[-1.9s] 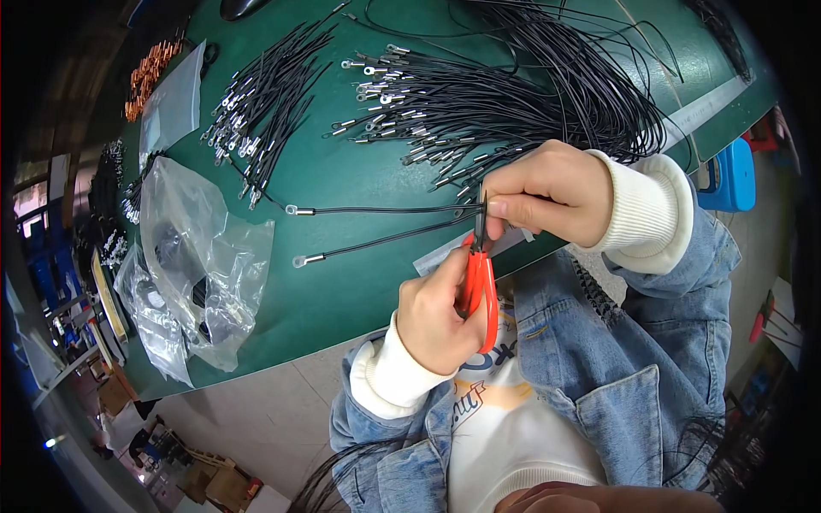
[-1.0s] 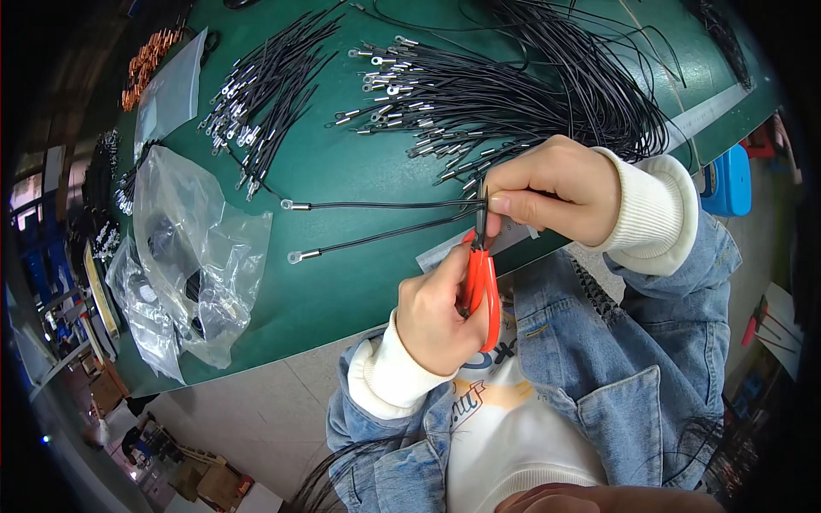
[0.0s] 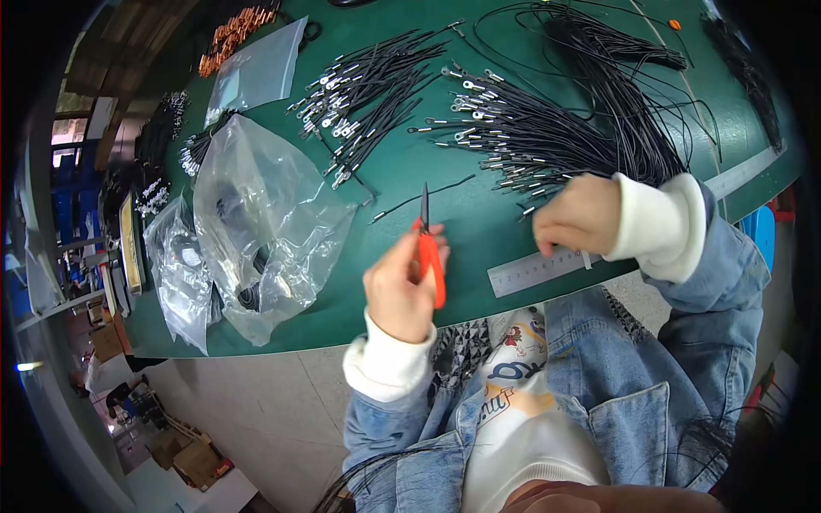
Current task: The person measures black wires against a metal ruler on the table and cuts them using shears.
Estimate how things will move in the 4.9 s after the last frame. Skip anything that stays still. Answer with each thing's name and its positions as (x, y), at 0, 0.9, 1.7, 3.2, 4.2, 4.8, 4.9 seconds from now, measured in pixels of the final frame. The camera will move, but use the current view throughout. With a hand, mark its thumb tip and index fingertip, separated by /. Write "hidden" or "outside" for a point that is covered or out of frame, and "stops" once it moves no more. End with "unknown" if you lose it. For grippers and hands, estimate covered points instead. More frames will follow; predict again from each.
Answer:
red-handled shears: (428, 250) (384, 195) stops
small bunch of black wires with ring terminals: hidden (620, 181) (523, 238) (522, 266) (507, 283) (506, 276) (506, 276)
left hand: (445, 252)/(438, 230) (394, 219)/(379, 197) (514, 252)/(511, 223) (477, 291)/(478, 281) (477, 300)/(475, 278) (472, 295)/(479, 283) (472, 296)/(479, 285)
right hand: (548, 236)/(553, 250) (635, 193)/(634, 177) (547, 235)/(542, 225) (565, 255)/(570, 236) (519, 290)/(528, 286) (518, 277)/(529, 278) (516, 271)/(525, 268)

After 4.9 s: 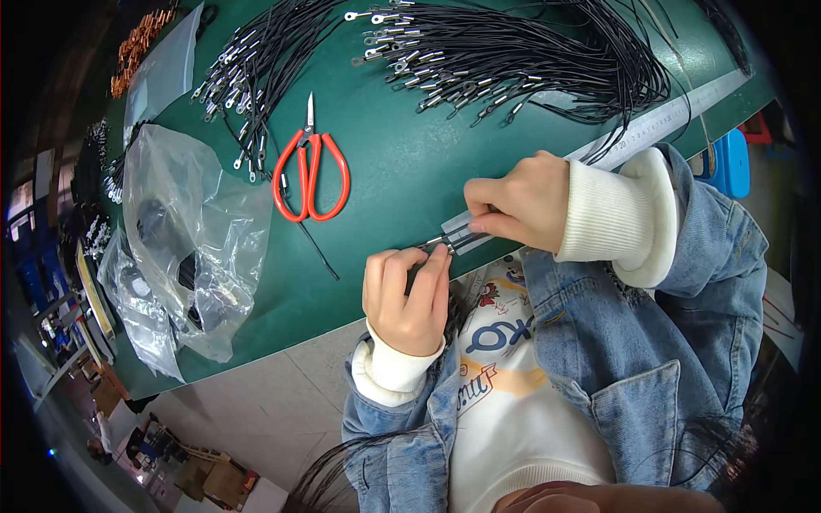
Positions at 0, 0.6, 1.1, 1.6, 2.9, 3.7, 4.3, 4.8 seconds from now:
small bunch of black wires with ring terminals: (472, 232) (470, 237) (479, 231) (483, 230) (487, 233) (507, 223) stops
right hand: (483, 224)/(493, 219) (482, 222)/(494, 213) (497, 230)/(513, 218) (511, 228)/(530, 210) (513, 227)/(531, 213) (573, 198)/(584, 209) (564, 193)/(573, 203) (573, 191)/(589, 198)

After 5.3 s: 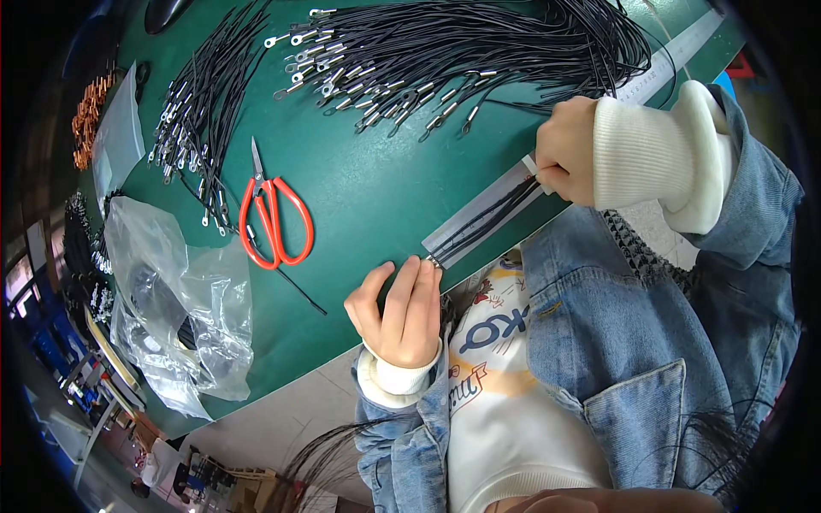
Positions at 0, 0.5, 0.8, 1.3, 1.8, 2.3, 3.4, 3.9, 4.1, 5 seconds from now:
red-handled shears: (269, 208) (269, 208) (269, 208) (269, 208) (269, 208) (269, 208) (505, 275) (507, 261) (508, 262) (484, 274)
small bunch of black wires with ring terminals: (484, 222) (484, 222) (490, 222) (489, 223) (488, 223) (482, 219) (383, 220) (384, 221) (384, 222) (354, 261)
left hand: (423, 272)/(425, 264) (424, 274)/(424, 265) (435, 275)/(429, 262) (427, 273)/(426, 264) (426, 273)/(428, 265) (312, 263)/(294, 250) (507, 285)/(504, 238) (510, 270)/(499, 233) (511, 268)/(500, 231) (504, 271)/(495, 241)
right hand: (555, 168)/(567, 166) (558, 170)/(576, 173) (575, 174)/(568, 162) (561, 179)/(572, 186) (563, 170)/(579, 176) (558, 162)/(571, 158) (531, 188)/(534, 207) unknown

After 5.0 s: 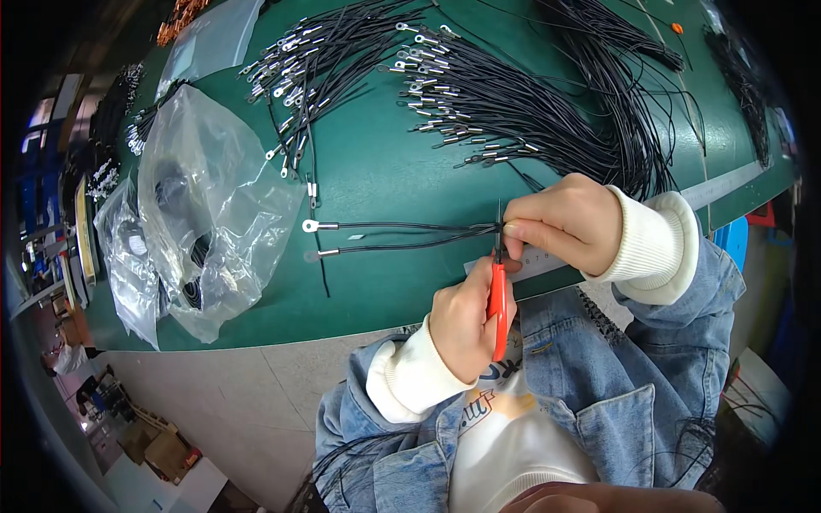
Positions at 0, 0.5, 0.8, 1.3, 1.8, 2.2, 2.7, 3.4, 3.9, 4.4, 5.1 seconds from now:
red-handled shears: (498, 285) (481, 281) (407, 269) (324, 160) (323, 170) stops
small bunch of black wires with ring terminals: hidden hidden hidden hidden (525, 166) (521, 165) (525, 157) (531, 196) (461, 212) (483, 275) (483, 262)
left hand: (506, 294)/(506, 269) (491, 285)/(491, 275) (404, 270)/(409, 248) (324, 169)/(310, 147) (361, 222)/(351, 198) (402, 239)/(402, 215) (478, 213)/(476, 150) (522, 209)/(519, 179) (410, 238)/(405, 231) (457, 287)/(456, 277) (439, 281)/(445, 266)
right hand: (516, 231)/(522, 247) (511, 223)/(520, 238) (559, 249)/(566, 259) (612, 237)/(628, 239) (561, 164)/(564, 154) (552, 168)/(555, 152) (553, 161)/(554, 149) (547, 208)/(535, 196) (577, 190)/(588, 179) (522, 277)/(519, 260) (512, 261)/(518, 260)

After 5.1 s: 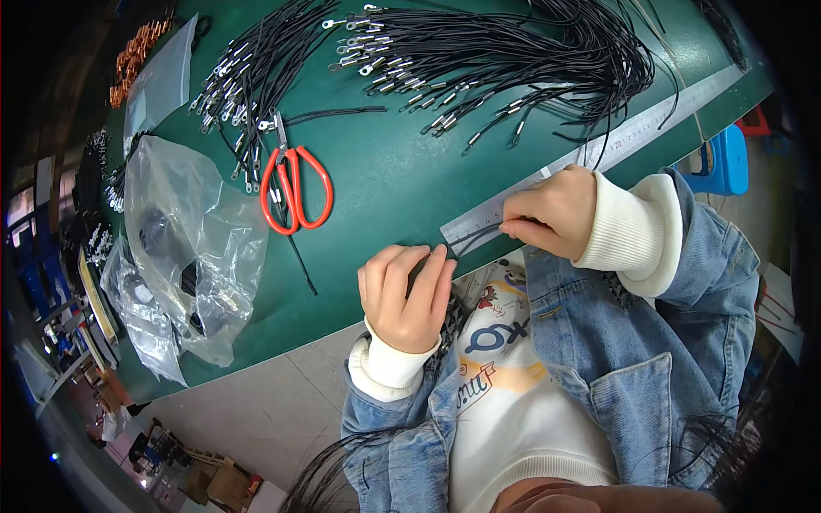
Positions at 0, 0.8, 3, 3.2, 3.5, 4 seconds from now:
small bunch of black wires with ring terminals: (478, 235) (476, 240) (500, 228) (505, 229) (508, 230) (495, 222)
left hand: (438, 265)/(438, 247) (437, 266)/(440, 253) (439, 266)/(441, 257) (440, 267)/(444, 257) (446, 272)/(449, 254) (305, 208)/(287, 182)
right hand: (510, 226)/(518, 223) (502, 232)/(513, 225) (567, 193)/(580, 192) (573, 194)/(581, 194) (582, 191)/(589, 196) (574, 182)/(580, 188)

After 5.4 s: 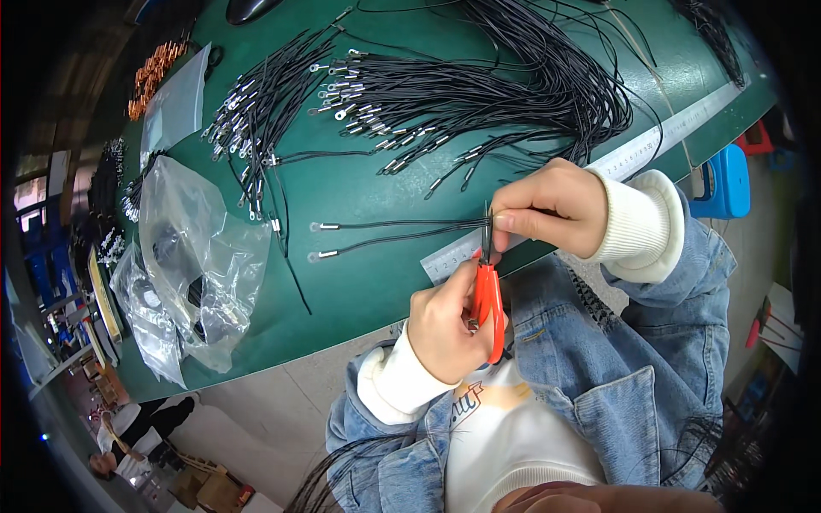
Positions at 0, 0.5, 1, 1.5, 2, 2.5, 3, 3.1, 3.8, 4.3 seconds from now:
red-handled shears: (486, 289) (479, 284) (447, 274) (348, 306) (263, 185) (294, 221) stops
small bunch of black wires with ring terminals: (403, 231) (395, 231) (361, 227) (348, 197) hidden hidden hidden hidden hidden hidden
small bunch of black wires with ring terminals: hidden hidden hidden hidden hidden (478, 149) (486, 116) (485, 50) (466, 250) (479, 271)
left hand: (484, 304)/(487, 261) (479, 292)/(481, 258) (470, 277)/(474, 256) (373, 303)/(369, 282) (287, 178)/(281, 158) (298, 241)/(282, 224) (372, 247)/(361, 224) (384, 247)/(375, 223) (457, 302)/(441, 234) (457, 289)/(462, 271)
right hand: (503, 225)/(504, 242) (494, 225)/(497, 238) (447, 210)/(459, 222) (495, 237)/(514, 252) (575, 281)/(573, 269) (512, 147)/(510, 137) (507, 115)/(506, 113) (512, 76)/(501, 80) (481, 260)/(482, 244) (503, 271)/(511, 264)

